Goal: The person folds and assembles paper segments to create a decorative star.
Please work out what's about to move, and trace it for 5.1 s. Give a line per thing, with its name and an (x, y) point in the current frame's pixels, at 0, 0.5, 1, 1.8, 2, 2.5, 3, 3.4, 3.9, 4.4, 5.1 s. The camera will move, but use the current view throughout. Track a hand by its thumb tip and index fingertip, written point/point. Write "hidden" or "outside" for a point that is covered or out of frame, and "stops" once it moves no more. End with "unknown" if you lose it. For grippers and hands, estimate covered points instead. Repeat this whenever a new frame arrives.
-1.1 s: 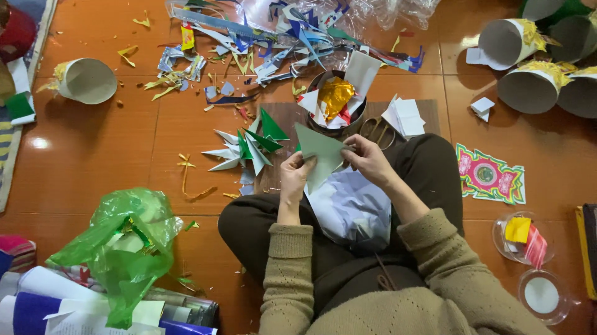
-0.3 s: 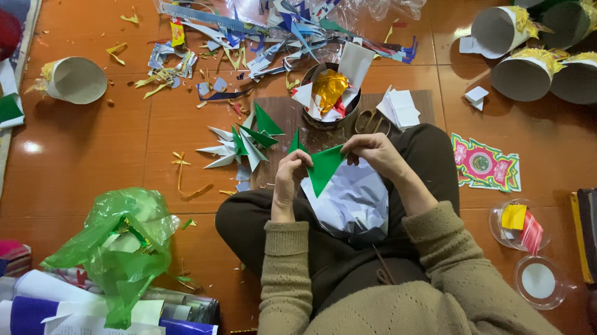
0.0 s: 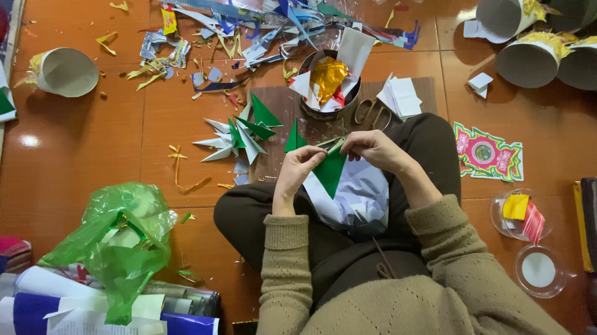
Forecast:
green paper triangle with pale underside: (329, 168) (329, 174) (330, 173) (313, 150) (312, 157) (312, 157) (312, 157) (311, 155) (326, 168) (328, 173) (330, 168)
left hand: (326, 154)/(327, 149) (334, 159)/(334, 155) (335, 156)/(336, 157) (306, 140)/(305, 138) (316, 142)/(313, 134) (315, 142)/(313, 137) (314, 142)/(312, 136) (302, 141)/(300, 138) (320, 146)/(324, 143) (328, 151)/(331, 149) (327, 153)/(330, 150)
right hand: (353, 148)/(341, 154) (348, 149)/(338, 155) (349, 150)/(340, 158) (320, 158)/(324, 157) (322, 163)/(323, 161) (322, 161)/(324, 156) (320, 160)/(319, 155) (322, 157)/(321, 153) (322, 149)/(323, 139) (327, 144)/(329, 140) (326, 146)/(327, 145)

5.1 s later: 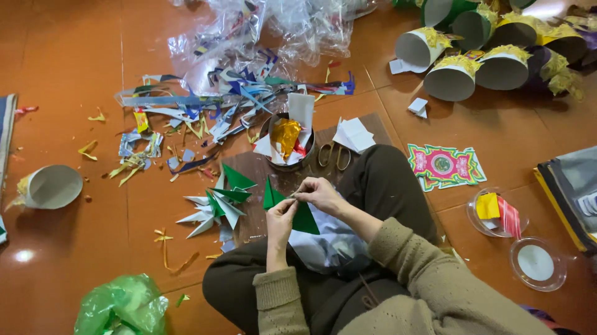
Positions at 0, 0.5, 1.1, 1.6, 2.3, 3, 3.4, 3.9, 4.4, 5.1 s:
green paper triangle with pale underside: (304, 216) (306, 203) (296, 197) (294, 207) (298, 210) (303, 213) (305, 211) (303, 212) (310, 191) (291, 193)
left hand: (298, 202)/(300, 200) (296, 206)/(298, 204) (290, 196)/(286, 183) (289, 220)/(293, 210) (306, 203)/(311, 206) (305, 202)/(314, 206) (307, 206)/(315, 215) (297, 204)/(299, 202) (300, 209)/(301, 208) (287, 200)/(284, 190)
right hand: (295, 197)/(296, 196) (303, 181)/(305, 179) (304, 176)/(305, 175) (311, 189)/(306, 189) (300, 197)/(296, 188) (297, 188)/(297, 188) (307, 172)/(307, 173) (297, 197)/(301, 196) (314, 171)/(317, 173) (293, 213)/(294, 211)

